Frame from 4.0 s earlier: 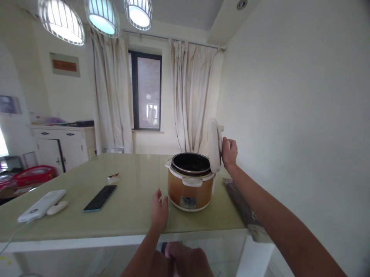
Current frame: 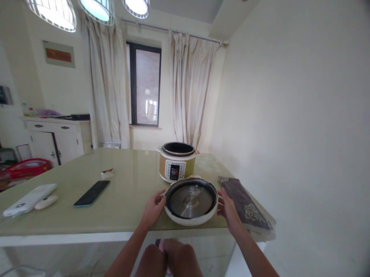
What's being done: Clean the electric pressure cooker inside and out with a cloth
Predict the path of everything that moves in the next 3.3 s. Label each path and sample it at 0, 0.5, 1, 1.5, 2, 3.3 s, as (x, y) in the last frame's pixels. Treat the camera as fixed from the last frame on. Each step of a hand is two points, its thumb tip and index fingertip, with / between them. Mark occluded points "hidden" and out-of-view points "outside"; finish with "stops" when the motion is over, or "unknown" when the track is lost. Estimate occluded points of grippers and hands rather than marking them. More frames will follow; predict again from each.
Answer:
white pressure cooker lid with steel underside: (191, 201) (185, 205) (180, 200) stops
gray-purple patterned cloth: (246, 205) (246, 205) (238, 199) (168, 204) (176, 206) (184, 211)
left hand: (167, 196)/(166, 191) (163, 194)/(165, 191) (156, 192)/(158, 189) unknown
right hand: (217, 191)/(212, 194) (213, 194)/(210, 191) (242, 197)/(239, 195) (163, 204)/(165, 190) (188, 207)/(184, 207) (170, 198)/(169, 193)

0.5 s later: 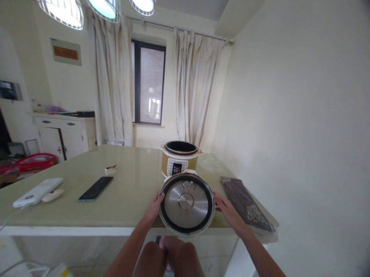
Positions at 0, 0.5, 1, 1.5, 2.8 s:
gray-purple patterned cloth: (247, 206) (241, 200) (169, 201) (177, 204) (184, 209)
left hand: (165, 191)/(167, 189) (158, 189)/(160, 186) unknown
right hand: (216, 194)/(212, 190) (245, 198)/(242, 195) (165, 201)/(167, 188) (190, 206)/(186, 205) (172, 196)/(171, 191)

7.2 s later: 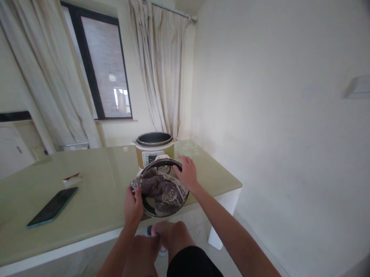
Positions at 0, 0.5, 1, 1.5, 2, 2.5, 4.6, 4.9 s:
white pressure cooker lid with steel underside: (165, 187) (159, 189) (159, 189) (156, 187) (155, 188) (152, 187) hidden (147, 187)
gray-purple patterned cloth: (162, 191) (165, 194) (156, 201) (166, 183) (145, 192) (162, 180) (162, 209) (151, 197)
left hand: (138, 188)/(138, 186) (173, 190)/(166, 176) (156, 208)/(162, 194) (175, 195)/(176, 182) (140, 200)/(152, 193) (165, 171)/(164, 165) (161, 194)/(166, 186) (152, 190)/(160, 178)
right hand: (173, 167)/(176, 159) (182, 172)/(178, 169) (183, 177)/(182, 172) (184, 177)/(178, 172) (180, 180)/(175, 177) (176, 183)/(174, 182) unknown

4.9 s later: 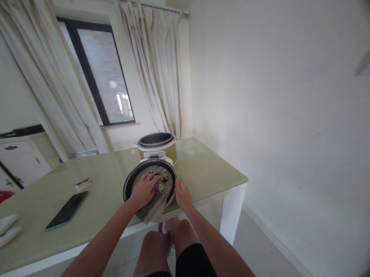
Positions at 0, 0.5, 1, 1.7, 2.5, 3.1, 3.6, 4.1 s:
white pressure cooker lid with steel underside: (150, 187) (152, 188) (151, 188) (154, 188) (154, 188) (156, 189) (160, 187) (163, 185)
gray-purple patterned cloth: (154, 196) (158, 198) (153, 192) (146, 193) (144, 180) (145, 216) (172, 207) (175, 194)
left hand: (155, 189)/(162, 177) (170, 203)/(169, 197) (150, 195)/(158, 183) (146, 187)/(154, 183) (151, 177)/(156, 176) (146, 203)/(153, 196) (173, 195)/(176, 187) (175, 182)/(181, 175)
right hand: (176, 179)/(172, 185) (178, 173)/(171, 178) (177, 175)/(170, 181) (179, 175)/(172, 181) (178, 174)/(172, 180) (180, 171)/(174, 177) (183, 167)/(178, 171) (187, 173)/(182, 177)

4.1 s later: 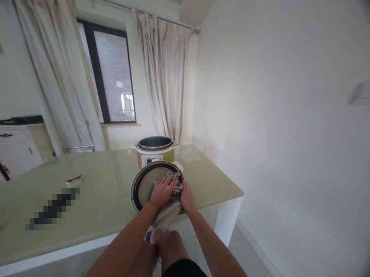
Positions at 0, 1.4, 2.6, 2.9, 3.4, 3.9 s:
gray-purple patterned cloth: (169, 201) (162, 200) (168, 209) (163, 208) (162, 208) (160, 197)
left hand: (170, 188)/(177, 182) (167, 183)/(171, 183) (176, 190)/(173, 182) (147, 188)/(138, 178) (137, 191)/(141, 191) (136, 194)/(140, 193)
right hand: (183, 180)/(178, 183) (184, 181)/(178, 186) (182, 182)/(178, 179) (176, 186)/(182, 177) (182, 183)/(185, 177) (150, 186)/(149, 178)

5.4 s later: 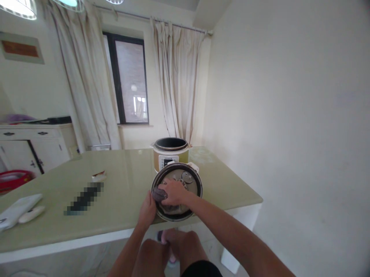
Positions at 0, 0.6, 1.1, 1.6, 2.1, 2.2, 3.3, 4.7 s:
gray-purple patterned cloth: (168, 195) (175, 186) (186, 198) (172, 199) (182, 174) (178, 178) (189, 166) (180, 167)
right hand: (162, 201)/(160, 189) (165, 184)/(165, 175) (183, 202)/(178, 193) (165, 208)/(163, 195) (175, 178)/(174, 169) (167, 181)/(168, 171) (183, 181)/(183, 183) (177, 178)/(172, 175)

